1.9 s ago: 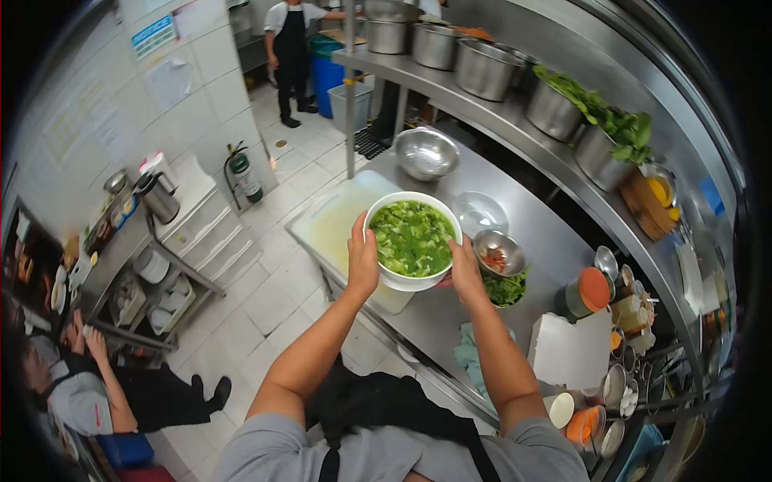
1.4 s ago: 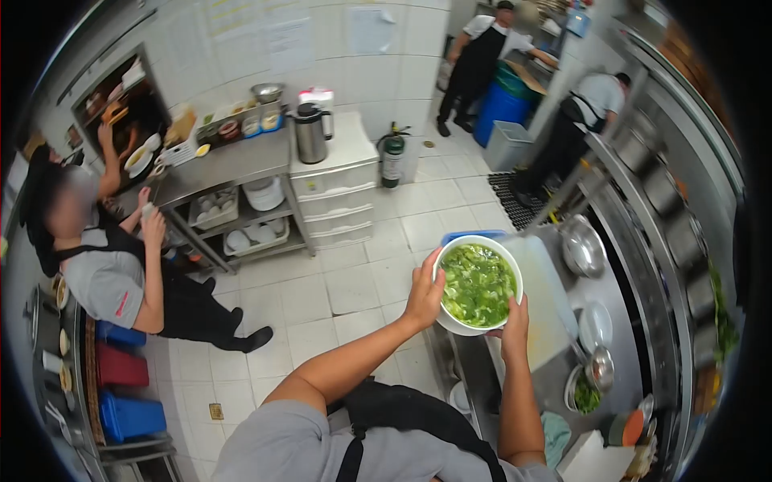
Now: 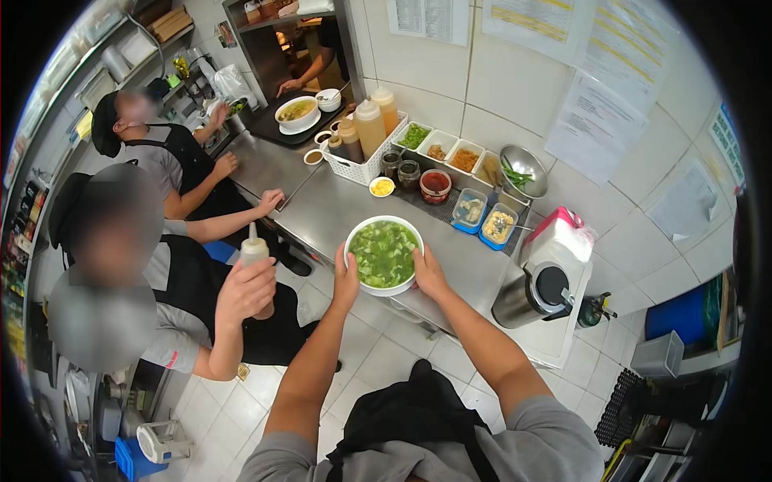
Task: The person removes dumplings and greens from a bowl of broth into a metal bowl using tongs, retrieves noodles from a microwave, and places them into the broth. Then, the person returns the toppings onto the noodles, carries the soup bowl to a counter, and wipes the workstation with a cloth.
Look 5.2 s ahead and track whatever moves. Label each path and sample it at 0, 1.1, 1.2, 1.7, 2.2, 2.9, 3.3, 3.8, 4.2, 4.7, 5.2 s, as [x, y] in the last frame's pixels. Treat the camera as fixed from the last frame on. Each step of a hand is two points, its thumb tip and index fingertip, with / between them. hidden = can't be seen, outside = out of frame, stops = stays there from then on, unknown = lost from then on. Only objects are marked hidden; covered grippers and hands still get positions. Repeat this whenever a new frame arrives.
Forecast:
white bowl of soup with greens: [384, 254] [366, 334] [366, 334] [366, 334] [366, 334] [366, 334] [366, 334] hidden hidden hidden hidden
left hand: [349, 251]/[345, 240] [386, 411]/[388, 405] [417, 436]/[418, 428] outside outside outside outside outside outside outside unknown
right hand: [416, 248]/[414, 242] outside outside outside outside unknown

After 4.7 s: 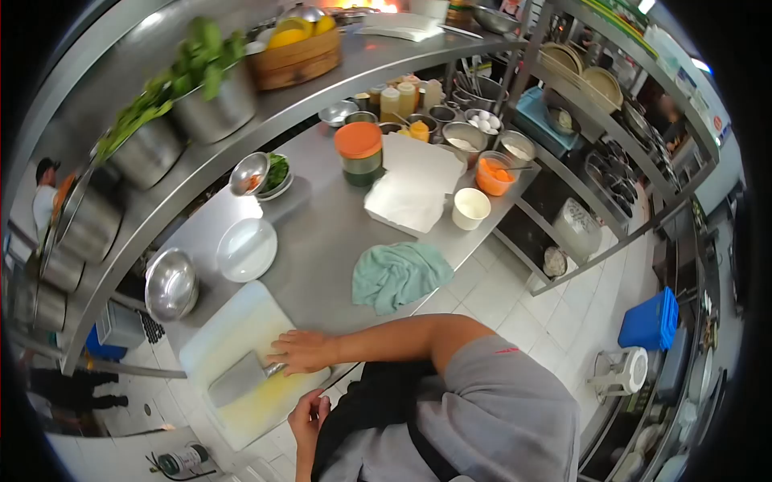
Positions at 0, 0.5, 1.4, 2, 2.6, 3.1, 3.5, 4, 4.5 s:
white paper takeout box: [414, 183] [409, 186] [327, 276] [321, 269] [323, 268] [323, 268] [323, 268] hidden hidden
plastic container with orange lid: [359, 151] [359, 151] [359, 151] [358, 148] [384, 171] [533, 320] [617, 367] [663, 334] [693, 304]
left hand: [326, 395]/[320, 388] [414, 238]/[411, 215] [376, 301]/[369, 297] [350, 307]/[344, 305] [400, 285]/[406, 279] [527, 333]/[542, 298] [618, 351]/[622, 352] [653, 316]/[659, 335] [685, 288]/[687, 305]
right hand: [287, 367]/[273, 355] [421, 215]/[423, 197] [371, 205]/[370, 200] [371, 134]/[372, 139] [412, 161]/[410, 165] [575, 321]/[566, 306] [622, 401]/[643, 350] [685, 341]/[682, 348] [702, 309]/[709, 285]

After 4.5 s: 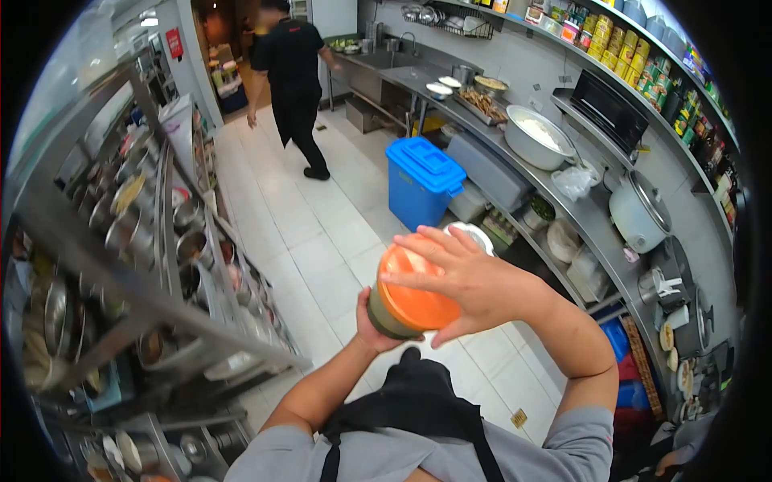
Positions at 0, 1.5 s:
plastic container with orange lid: [414, 289] [289, 77]
left hand: [366, 283]/[411, 271] [272, 82]/[287, 80]
right hand: [441, 328]/[394, 274] [293, 62]/[297, 65]

